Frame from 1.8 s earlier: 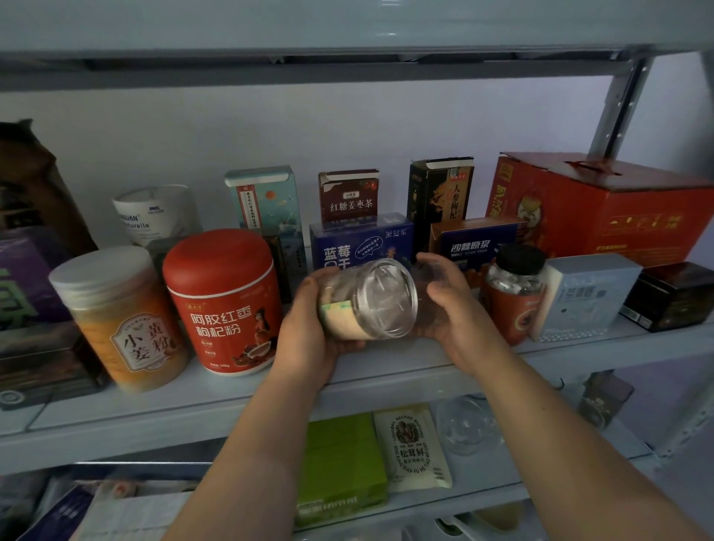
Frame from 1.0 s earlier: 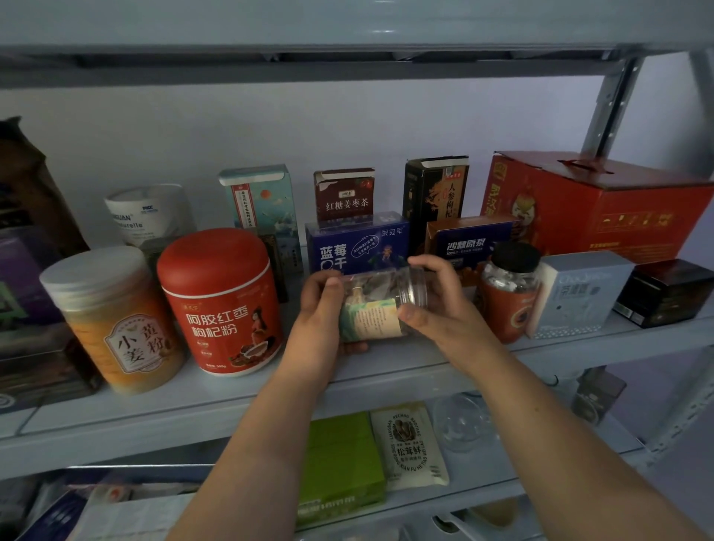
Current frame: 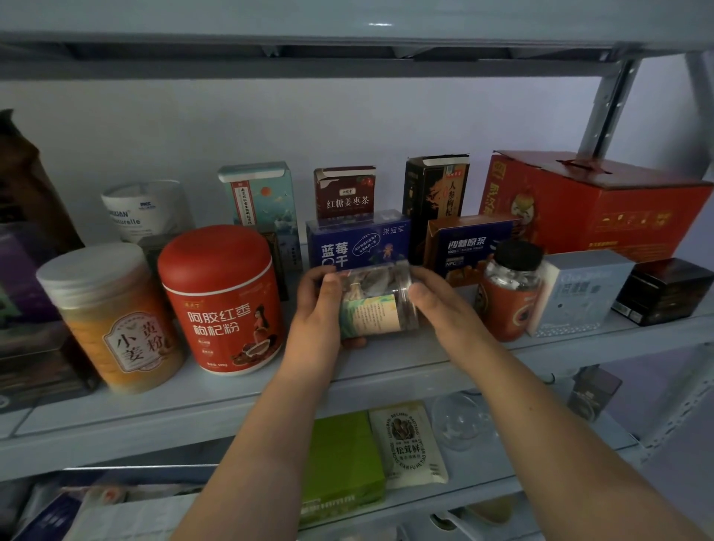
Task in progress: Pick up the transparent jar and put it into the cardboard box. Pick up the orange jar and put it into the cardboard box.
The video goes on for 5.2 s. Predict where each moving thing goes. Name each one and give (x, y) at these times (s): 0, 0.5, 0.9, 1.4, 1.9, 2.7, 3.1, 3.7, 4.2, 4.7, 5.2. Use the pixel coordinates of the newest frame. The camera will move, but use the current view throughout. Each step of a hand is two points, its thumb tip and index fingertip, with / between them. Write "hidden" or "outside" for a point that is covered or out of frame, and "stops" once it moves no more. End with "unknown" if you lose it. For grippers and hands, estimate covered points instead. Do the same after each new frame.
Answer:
transparent jar with beige label: (374, 300) (375, 300) (391, 294) (382, 290) outside hidden hidden hidden hidden hidden hidden
clear plastic lid: (406, 294) (406, 289) (406, 258) (380, 251) outside hidden hidden hidden hidden hidden hidden
left hand: (330, 272)/(338, 267) (330, 272)/(339, 273) (388, 300)/(360, 288) (359, 295)/(370, 285) outside unknown
right hand: (403, 291)/(396, 259) (402, 298)/(396, 257) (411, 281)/(411, 270) (397, 311)/(412, 263) outside unknown

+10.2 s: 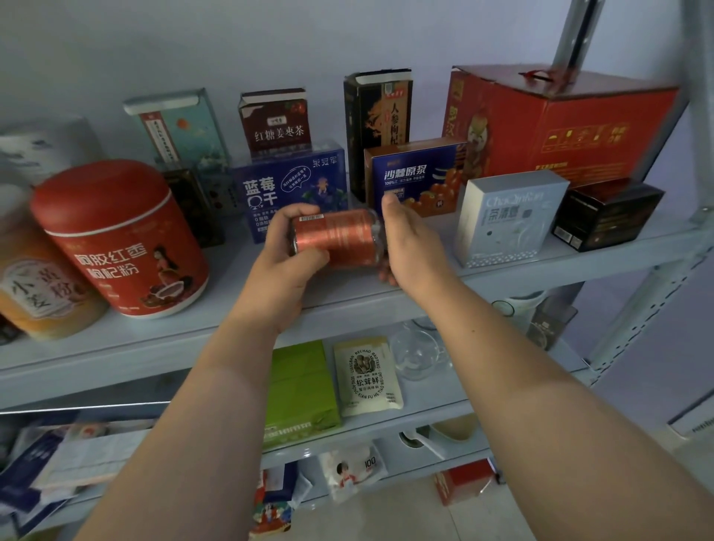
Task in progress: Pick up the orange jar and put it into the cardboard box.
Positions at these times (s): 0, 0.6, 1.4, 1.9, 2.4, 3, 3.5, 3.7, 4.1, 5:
orange-labelled jar: (337, 239) (332, 236) (333, 258) (300, 301) (259, 327) (247, 368) (259, 358) (249, 360) (242, 384) (243, 390)
black screw cap: (384, 235) (376, 226) (393, 250) (366, 293) (329, 308) (325, 328) (313, 369) (313, 366) (311, 395) (304, 402)
left hand: (326, 255)/(319, 216) (300, 216)/(310, 216) (304, 248)/(309, 238) (256, 280)/(269, 253) (210, 305)/(239, 288) (221, 336)/(262, 303) (207, 345)/(237, 313) (194, 346)/(218, 319) (181, 359)/(214, 338) (184, 362)/(217, 341)
right hand: (389, 192)/(373, 226) (380, 199)/(370, 222) (390, 210)/(374, 242) (368, 249)/(352, 286) (317, 307)/(314, 271) (364, 331)/(328, 274) (334, 378)/(309, 306) (332, 376)/(309, 307) (334, 391)/(300, 334) (309, 366)/(331, 368)

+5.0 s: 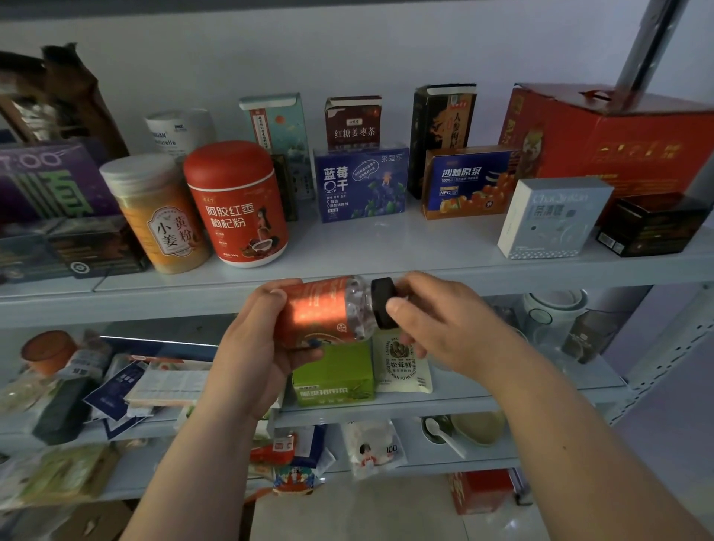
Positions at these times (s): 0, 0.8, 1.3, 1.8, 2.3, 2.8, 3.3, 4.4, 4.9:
orange-labelled jar: (325, 312) (348, 315) (413, 308) (548, 371) outside hidden hidden hidden hidden
black screw cap: (384, 302) (403, 298) (427, 254) (570, 312) outside hidden hidden hidden hidden
left hand: (280, 291)/(302, 281) (300, 296)/(322, 290) (394, 305)/(391, 313) (519, 365)/(524, 357) outside outside unknown
right hand: (380, 296)/(390, 310) (398, 298)/(394, 295) (435, 302)/(432, 279) (566, 389)/(589, 333) outside unknown

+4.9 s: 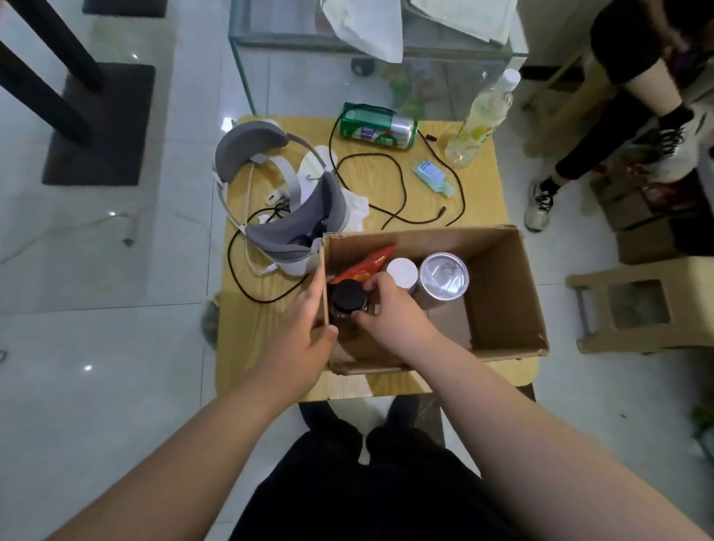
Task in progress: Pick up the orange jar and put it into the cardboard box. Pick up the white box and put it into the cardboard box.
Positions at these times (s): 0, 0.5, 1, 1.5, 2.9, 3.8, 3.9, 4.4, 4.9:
orange-labelled jar: (347, 307) (348, 323) (359, 321) (411, 392) hidden hidden hidden hidden hidden
black screw cap: (348, 296) (349, 313) (359, 313) (403, 379) hidden hidden hidden hidden hidden
left hand: (333, 323)/(322, 261) (334, 320)/(327, 260) (328, 323)/(308, 281) outside unknown
right hand: (356, 313)/(367, 291) (351, 309)/(360, 297) (361, 318)/(361, 272) outside/(180, 515) unknown

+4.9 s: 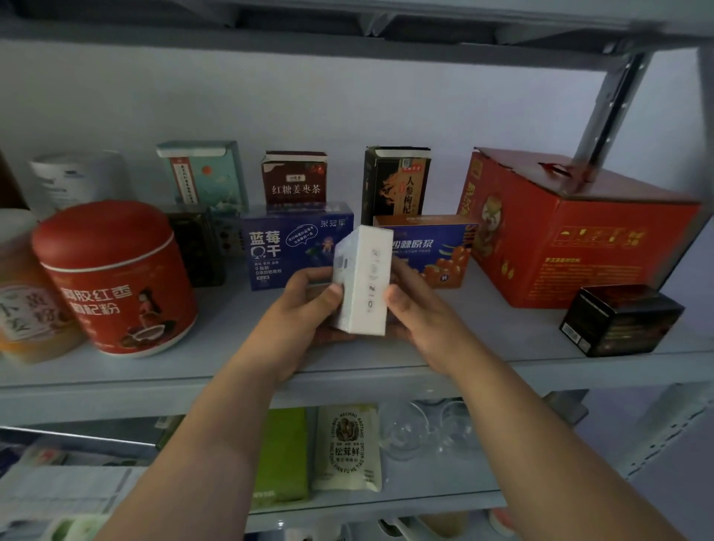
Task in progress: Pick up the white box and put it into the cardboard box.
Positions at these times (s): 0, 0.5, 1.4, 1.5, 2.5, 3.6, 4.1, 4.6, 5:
white tea box: (363, 280) (364, 291) (374, 288) (376, 287) (359, 313) (348, 282) (354, 285) (441, 343) outside
left hand: (343, 281)/(340, 275) (318, 278)/(341, 280) (337, 290)/(340, 283) (339, 293)/(343, 283) (370, 349)/(344, 265) (306, 270)/(328, 278) (323, 283)/(328, 264) (391, 333)/(390, 286) outside
right hand: (378, 281)/(369, 249) (379, 288)/(379, 272) (408, 267)/(397, 266) (406, 270)/(394, 263) (378, 324)/(370, 289) (395, 293)/(386, 256) (383, 287)/(392, 252) (467, 348)/(479, 303) outside

